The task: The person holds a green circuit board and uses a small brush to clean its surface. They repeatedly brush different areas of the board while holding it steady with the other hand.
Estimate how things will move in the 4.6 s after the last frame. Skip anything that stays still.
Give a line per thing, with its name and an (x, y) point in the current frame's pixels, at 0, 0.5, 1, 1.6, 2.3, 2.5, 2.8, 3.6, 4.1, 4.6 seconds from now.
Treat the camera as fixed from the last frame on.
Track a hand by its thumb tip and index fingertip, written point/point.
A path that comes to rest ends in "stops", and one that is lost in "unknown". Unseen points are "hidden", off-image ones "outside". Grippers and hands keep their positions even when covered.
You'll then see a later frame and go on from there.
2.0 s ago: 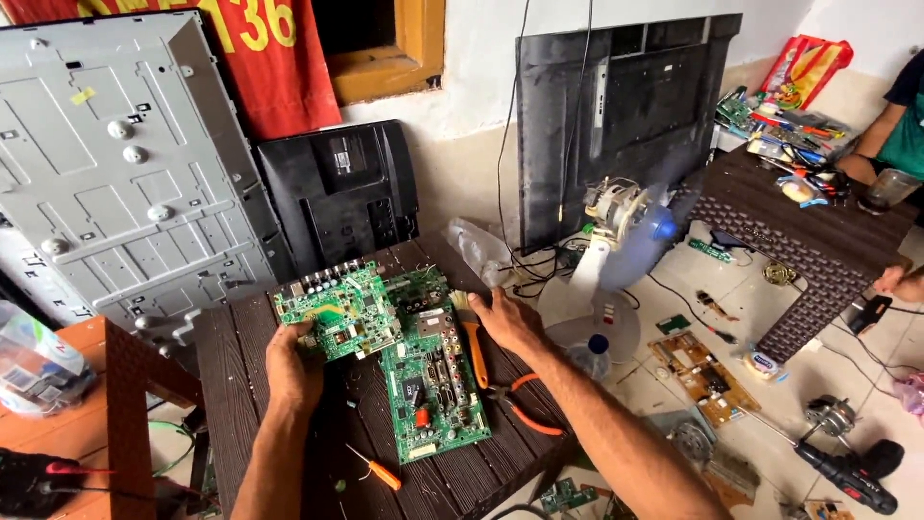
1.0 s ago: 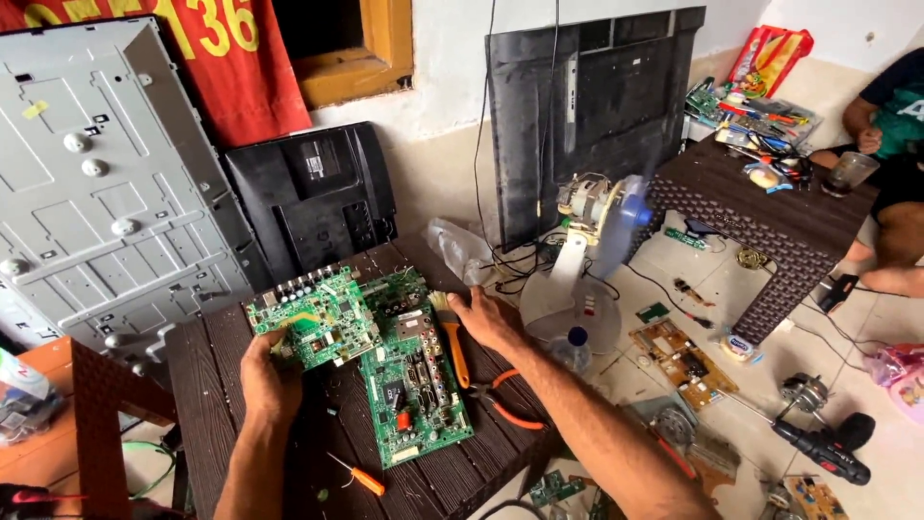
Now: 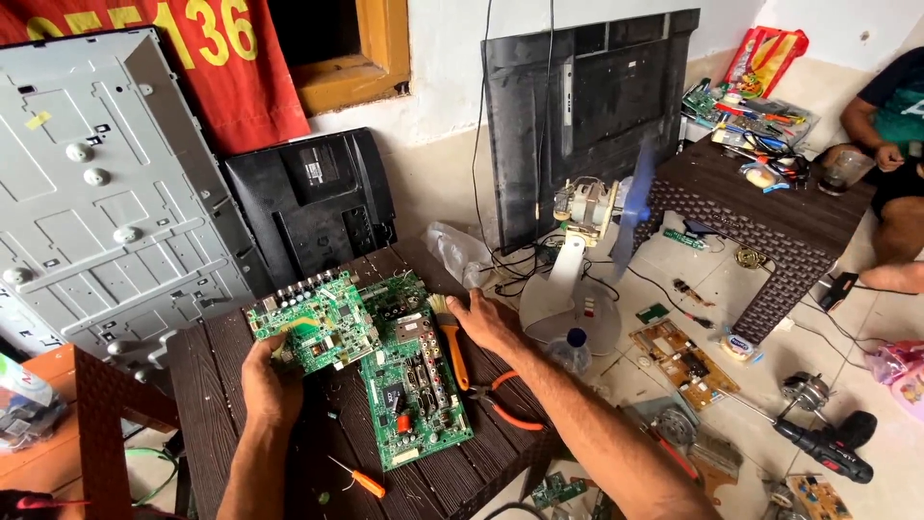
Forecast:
left hand: (279, 339)/(276, 331) (275, 338)/(271, 328) (280, 340)/(286, 330) (282, 339)/(285, 330) (283, 341)/(285, 334) (283, 342)/(283, 336) (285, 342)/(283, 336) (283, 343)/(284, 335) (284, 350)/(281, 346) (286, 352)/(275, 353)
right hand: (448, 296)/(470, 305) (448, 297)/(470, 304) (449, 297)/(474, 287) stops

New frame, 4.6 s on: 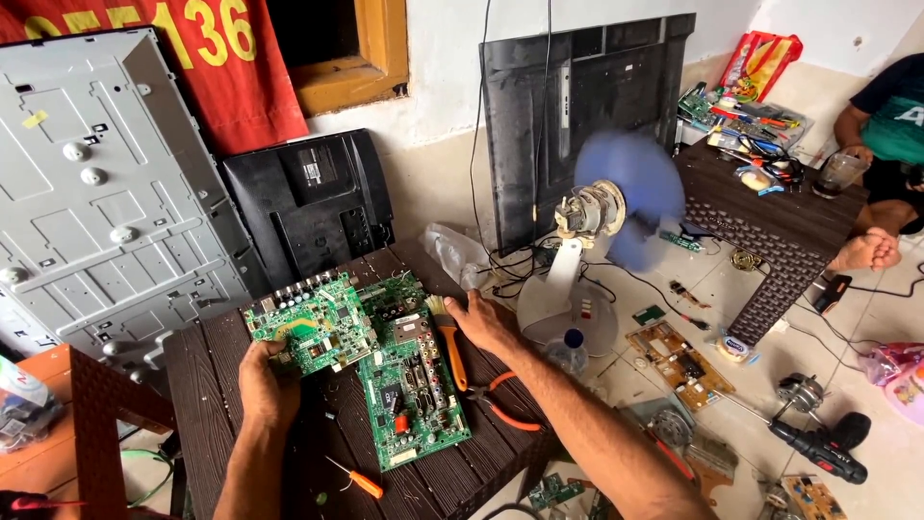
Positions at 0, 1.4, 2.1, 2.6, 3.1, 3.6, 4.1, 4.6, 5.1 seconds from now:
left hand: (283, 353)/(272, 354) (279, 352)/(274, 338) (281, 349)/(276, 338) (284, 347)/(277, 338) (281, 351)/(274, 335) (286, 343)/(278, 336) (285, 342)/(275, 342) (285, 345)/(277, 339) (284, 345)/(276, 334)
right hand: (446, 297)/(472, 287) (444, 297)/(467, 301) (443, 297)/(468, 296) (445, 299)/(466, 301) stops

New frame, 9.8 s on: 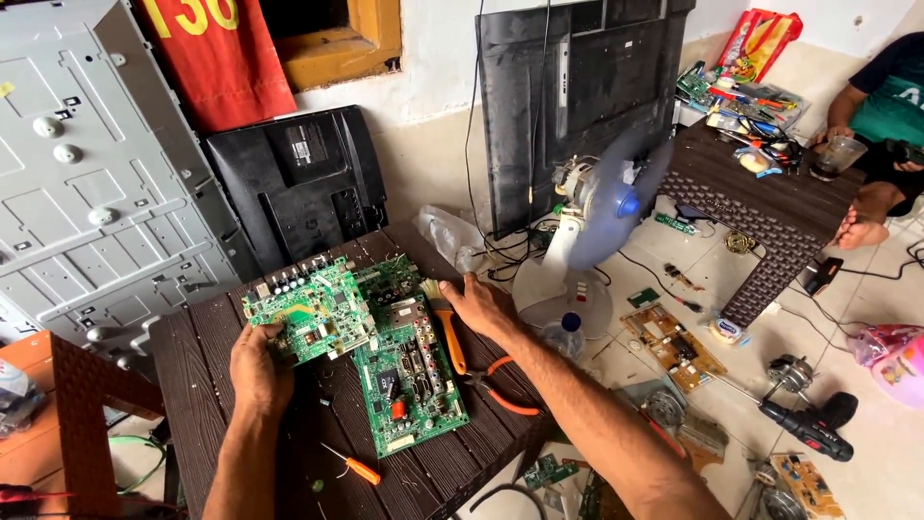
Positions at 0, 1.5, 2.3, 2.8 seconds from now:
right hand: (441, 282)/(463, 289) (441, 282)/(462, 290) (441, 281)/(464, 283) (652, 168)/(583, 218)

